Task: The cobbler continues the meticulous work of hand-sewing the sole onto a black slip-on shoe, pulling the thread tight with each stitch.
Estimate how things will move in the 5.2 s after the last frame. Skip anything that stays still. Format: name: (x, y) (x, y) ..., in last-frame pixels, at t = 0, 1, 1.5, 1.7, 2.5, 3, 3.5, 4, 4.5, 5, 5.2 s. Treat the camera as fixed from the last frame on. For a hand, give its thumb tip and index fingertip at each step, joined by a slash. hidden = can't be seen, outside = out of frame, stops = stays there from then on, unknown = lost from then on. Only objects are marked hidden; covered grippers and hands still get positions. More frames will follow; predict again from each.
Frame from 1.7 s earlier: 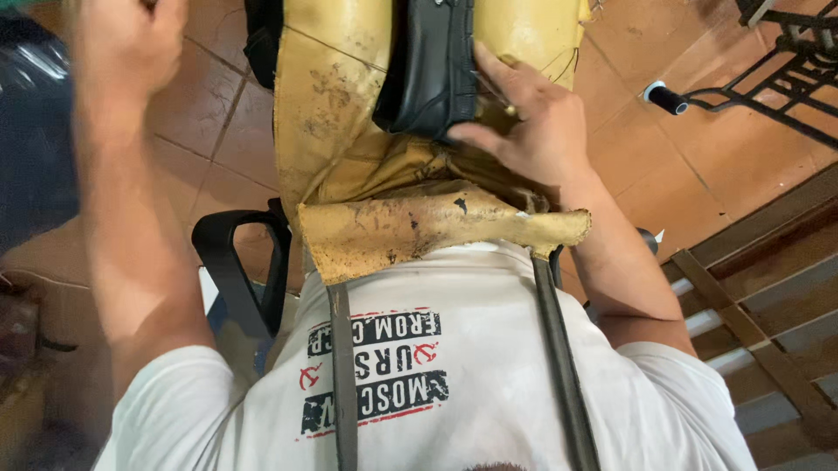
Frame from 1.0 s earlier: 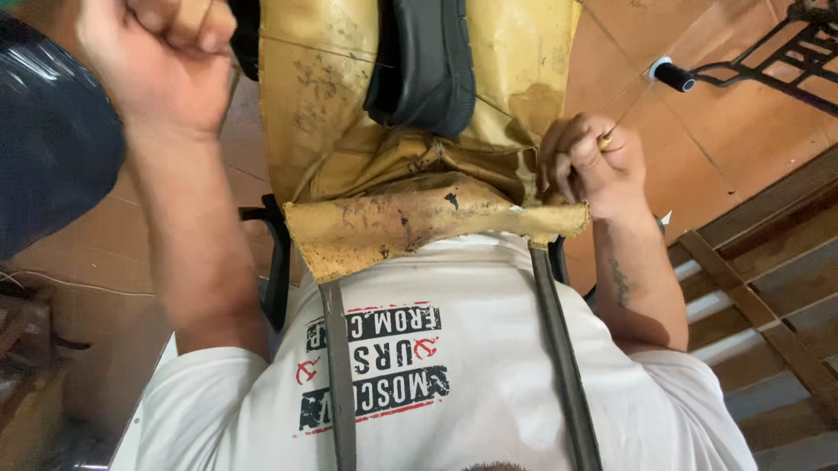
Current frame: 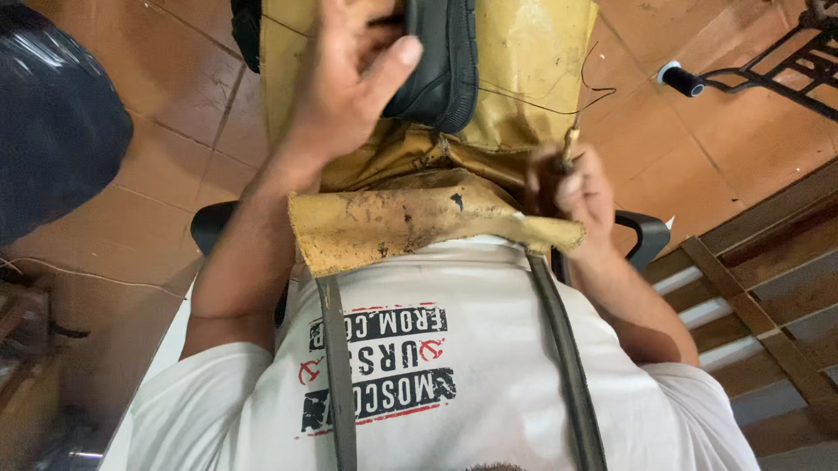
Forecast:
black slip-on shoe: (436, 46) (433, 56) (439, 57) (445, 52) (459, 37) (450, 47) stops
wooden-handled sewing awl: (571, 141) (509, 105) (519, 101) (524, 100) (513, 86) (519, 83) (513, 83) (514, 82) (512, 83) (523, 77) (529, 82)
black stitching thread: (524, 101) (524, 101) (524, 101) (524, 101) (524, 101) (401, 70) (279, 118) (280, 117) (279, 118) (260, 105) (264, 104)
left hand: (412, 54)/outside (434, 64)/(386, 80) (439, 73)/(402, 86) (441, 75)/(425, 75) (467, 84)/(443, 76) (382, 68)/(372, 71) (433, 62)/(436, 59) (428, 67)/(429, 62) (425, 68)/(428, 68) (407, 74)/(413, 88) (406, 89)/(416, 92)
right hand: (562, 186)/(544, 164) (535, 130)/(516, 111) (548, 123)/(524, 104) (551, 125)/(527, 104) (535, 115)/(514, 97) (563, 110)/(530, 84) (544, 104)/(524, 86) (552, 100)/(524, 82) (552, 106)/(524, 85) (518, 101)/(521, 73) (487, 79)/(519, 81)

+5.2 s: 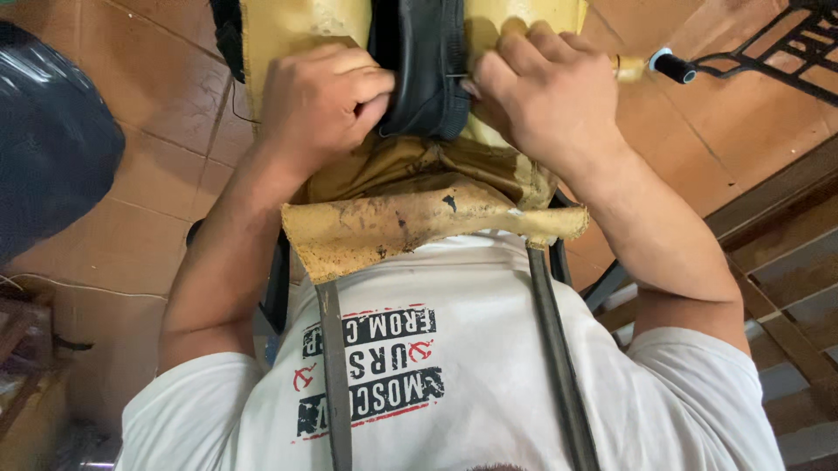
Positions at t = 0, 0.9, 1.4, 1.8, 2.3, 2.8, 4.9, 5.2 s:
black slip-on shoe: (426, 50) (411, 52) (420, 47) (420, 52) (407, 54) (414, 47) stops
wooden-handled sewing awl: (504, 76) (559, 115) (524, 125) (622, 133) (481, 111) (503, 102) (590, 142) (724, 71)
black stitching thread: (244, 118) (488, 96) (471, 82) (476, 89) (354, 51) (315, 25) (485, 119) (524, 68)
left hand: (383, 91)/(393, 94) (362, 68)/(348, 86) (377, 63)/(364, 75) (375, 72)/(361, 81) (319, 45)/(317, 71) outside/(113, 53) outside/(180, 15) (45, 19)/(52, 47)
right hand: (462, 75)/(494, 76) (493, 151)/(524, 72) (478, 133)/(479, 85) (693, 84)/(682, 88) (426, 143)/(452, 45) (455, 140)/(473, 61) (555, 145)/(555, 177) (681, 53)/(653, 77)

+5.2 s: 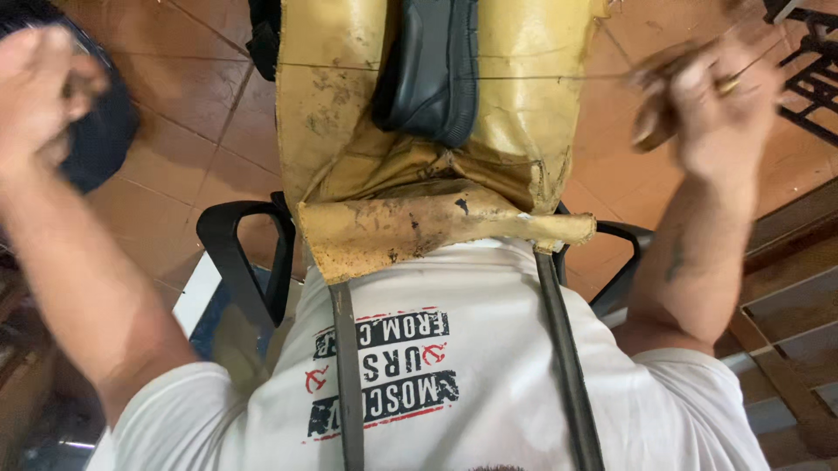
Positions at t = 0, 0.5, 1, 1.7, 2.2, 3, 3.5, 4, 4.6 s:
wooden-handled sewing awl: (725, 86) (655, 126) (513, 112) (501, 119) (520, 111) (505, 95) (508, 93) (501, 85) (500, 83)
black stitching thread: (537, 77) (518, 71) (518, 71) (518, 71) (518, 71) (518, 71) (518, 71) (249, 83) (269, 98)
left hand: (69, 19)/(73, 45) (380, 83)/(384, 42) (429, 73)/(422, 79) (427, 81)/(418, 90) (443, 83)/(404, 111) (453, 84)/(423, 112) (406, 114)/(405, 111) (388, 55)/(397, 57) (417, 71)/(422, 71)
right hand: (685, 69)/(657, 92) (634, 110)/(616, 118) (536, 142)/(525, 117) (530, 144)/(511, 127) (540, 133)/(524, 114) (525, 120)/(501, 103) (551, 117)/(524, 96) (544, 109)/(518, 85) (544, 108)/(517, 85)

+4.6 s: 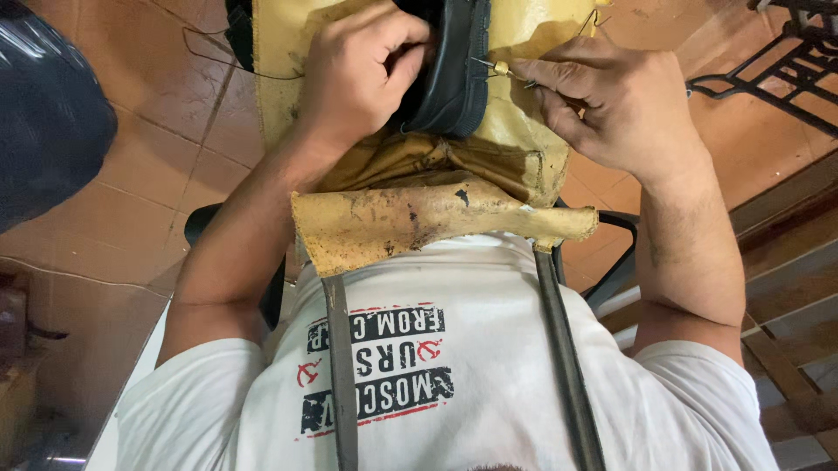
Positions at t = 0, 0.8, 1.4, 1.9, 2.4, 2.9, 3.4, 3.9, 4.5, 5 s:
black slip-on shoe: (452, 47) (452, 49) (467, 60) (447, 63) (444, 54) (451, 62) (445, 47) (455, 57) (430, 63) (423, 62)
wooden-handled sewing awl: (505, 68) (505, 69) (540, 94) (571, 153) (533, 134) (537, 122) (708, 108) (666, 76) (497, 111) (608, 116)
black stitching thread: (262, 75) (265, 75) (290, 72) (512, 96) (513, 60) (502, 58) (510, 68) (522, 82) (326, 56) (341, 24)
left hand: (419, 51)/(425, 52) (420, 59)/(423, 51) (443, 85)/(442, 90) (415, 79)/(392, 102) (406, 67)/(390, 81) (412, 78)/(403, 82) (399, 70)/(391, 79) (411, 78)/(401, 87) (211, 52)/(237, 60) (195, 53)/(227, 76)
right hand: (549, 96)/(523, 70) (545, 98)/(522, 71) (510, 92)/(558, 111) (559, 176)/(564, 162) (482, 116)/(485, 109) (495, 118)/(500, 76) (805, 67)/outside (616, 37)/(664, 16) (429, 142)/(470, 66) (582, 116)/(560, 144)

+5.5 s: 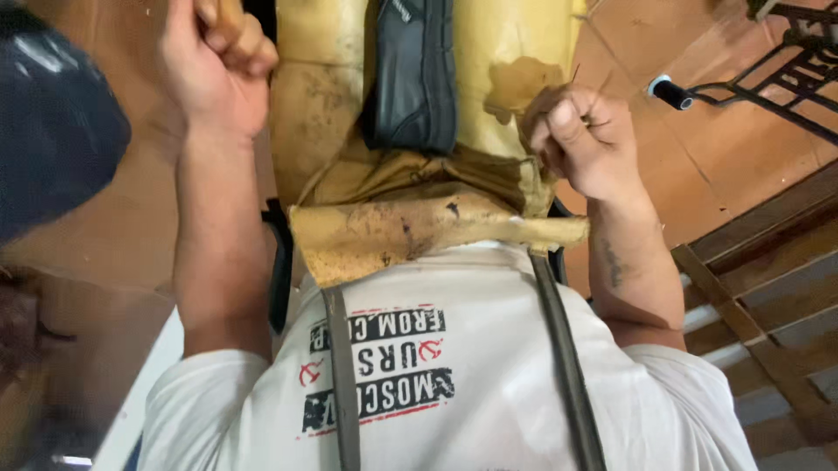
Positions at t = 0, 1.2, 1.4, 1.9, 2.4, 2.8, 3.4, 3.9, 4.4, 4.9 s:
black slip-on shoe: (414, 60) (414, 60) (414, 60) (451, 49) (440, 54) (441, 53) (444, 57) (456, 56) (468, 48) (470, 27)
wooden-handled sewing awl: (585, 122) (624, 91) (687, 95) (547, 137) (512, 97) (509, 94) (520, 97) (536, 92) (534, 87) (561, 97)
black stitching thread: (321, 64) (505, 66) (535, 60) (543, 49) stops
left hand: outside/(204, 40) (101, 0)/(139, 47) (23, 10)/(21, 21) (442, 51)/(423, 64) (436, 50)/(418, 69) (435, 50)/(413, 72) (441, 62)/(413, 83) (451, 69)/(451, 60) (464, 68)/(452, 90) (428, 112)/(423, 87)
right hand: (557, 114)/(542, 154) (602, 87)/(588, 115) (700, 33)/(656, 42) (548, 173)/(529, 137) (542, 127)/(523, 106) (547, 129)/(521, 99) (552, 135)/(530, 97) (567, 125)/(541, 96) (550, 126)/(537, 90) (579, 132)/(557, 103)

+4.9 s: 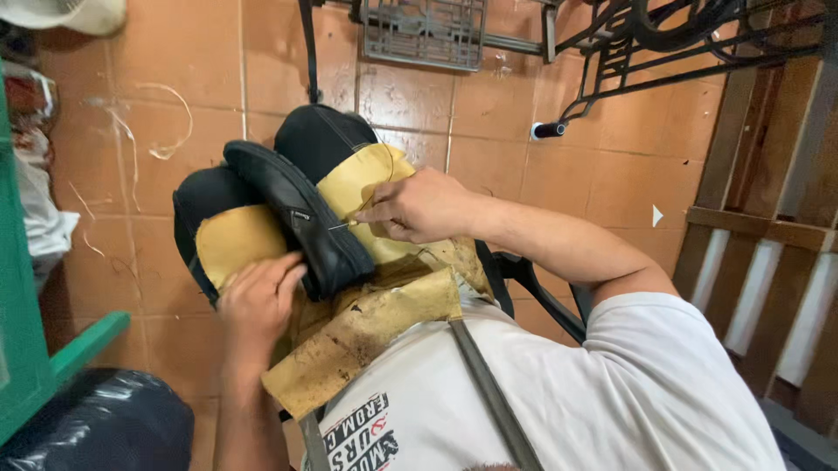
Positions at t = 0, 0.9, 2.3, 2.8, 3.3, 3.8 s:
black slip-on shoe: (301, 217) (299, 205) (297, 210) (291, 223) (280, 244) (282, 231)
wooden-handled sewing awl: (356, 221) (352, 212) (348, 219) (356, 214) (384, 250) (339, 240)
black stitching thread: (389, 160) (382, 145) (377, 155) (216, 319) (364, 241) (349, 206)
left hand: (304, 273)/(298, 260) (287, 233)/(287, 230) (298, 255)/(296, 246) (295, 250)/(300, 251) (282, 262)/(273, 282) (284, 250)/(276, 266)
right hand: (383, 230)/(359, 225) (382, 224)/(353, 218) (382, 230)/(348, 221) (340, 218)/(363, 216) (385, 275)/(381, 254) (313, 268)/(325, 264)

